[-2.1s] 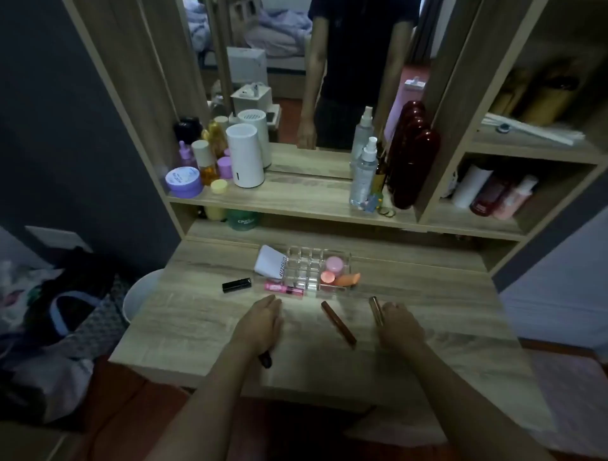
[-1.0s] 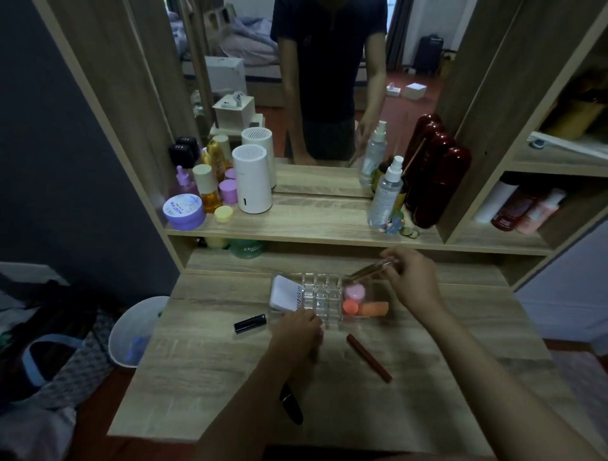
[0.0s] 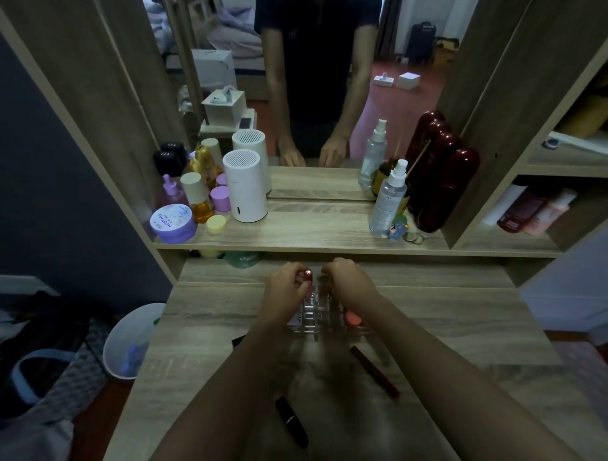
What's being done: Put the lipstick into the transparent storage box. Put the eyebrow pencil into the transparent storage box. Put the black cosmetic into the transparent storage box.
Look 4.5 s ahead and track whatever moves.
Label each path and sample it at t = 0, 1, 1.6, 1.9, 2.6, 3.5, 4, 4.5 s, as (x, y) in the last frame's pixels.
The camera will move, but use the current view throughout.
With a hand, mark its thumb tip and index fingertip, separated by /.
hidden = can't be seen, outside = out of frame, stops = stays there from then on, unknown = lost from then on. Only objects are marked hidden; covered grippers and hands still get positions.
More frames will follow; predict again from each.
reddish-brown eyebrow pencil: (374, 372) hidden (354, 360) (366, 373) (348, 278) (335, 283) (340, 280) (340, 280)
square black lipstick: (238, 341) (238, 341) (238, 341) (238, 341) (238, 341) (250, 339) (253, 339) (263, 334)
left hand: (308, 282)/(308, 272) (306, 285)/(303, 274) (286, 290)/(284, 275) (259, 294)/(263, 295) (260, 311)/(265, 303) (246, 324)/(254, 323) (255, 346)/(260, 340) (264, 333)/(270, 322)
right hand: (327, 284)/(323, 273) (356, 360)/(349, 345) (352, 362)/(349, 342) (370, 378)/(376, 370) (362, 270)/(351, 264) (342, 283)/(335, 277) (361, 308)/(361, 277) (291, 439)/(293, 392)

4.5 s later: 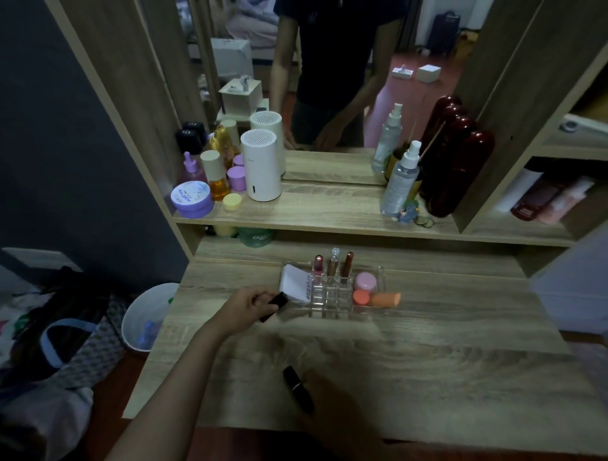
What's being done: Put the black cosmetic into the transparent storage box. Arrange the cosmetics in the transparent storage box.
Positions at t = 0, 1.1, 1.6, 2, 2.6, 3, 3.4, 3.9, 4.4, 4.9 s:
square black lipstick: (274, 306) (313, 269) (317, 272) (317, 278) stops
rounded black lipstick with silver band: (298, 390) (340, 274) (332, 278) stops
left hand: (274, 307)/(280, 298) (317, 280)/(311, 249) (316, 284)/(312, 265) (310, 289)/(313, 273) (306, 284)/(309, 272) (322, 263)/(321, 256) (317, 262)/(319, 258) (309, 266)/(309, 258) (315, 283)/(308, 275) (318, 280)/(316, 269)
right hand: (297, 405)/(300, 364) (345, 272)/(338, 269) (340, 279)/(331, 275) (336, 276)/(328, 270) (354, 253)/(354, 255) (352, 257)/(347, 253) (355, 253)/(349, 250) (366, 257)/(360, 248) (333, 282)/(335, 278) (333, 277)/(331, 270)

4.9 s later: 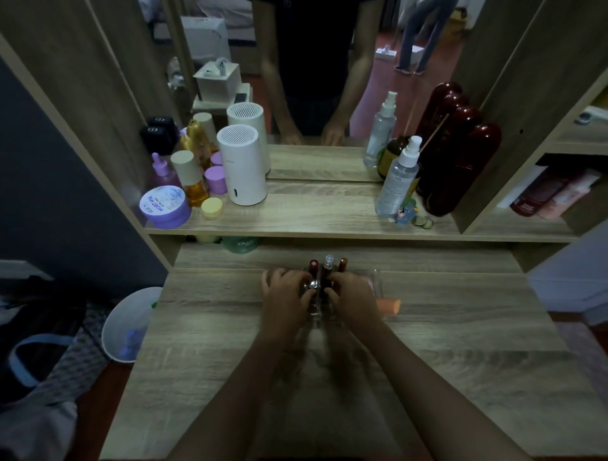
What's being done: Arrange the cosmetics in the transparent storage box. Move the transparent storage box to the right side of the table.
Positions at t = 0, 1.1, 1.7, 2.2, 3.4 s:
transparent storage box: (325, 299) (327, 297) (335, 299) (375, 305) (497, 312)
left hand: (312, 287)/(310, 275) (263, 307)/(267, 301) (274, 311)/(275, 302) (313, 316)/(314, 306) (436, 321)/(442, 312)
right hand: (328, 284)/(326, 276) (395, 315)/(387, 315) (405, 320)/(392, 317) (447, 332)/(429, 317) (570, 340)/(553, 336)

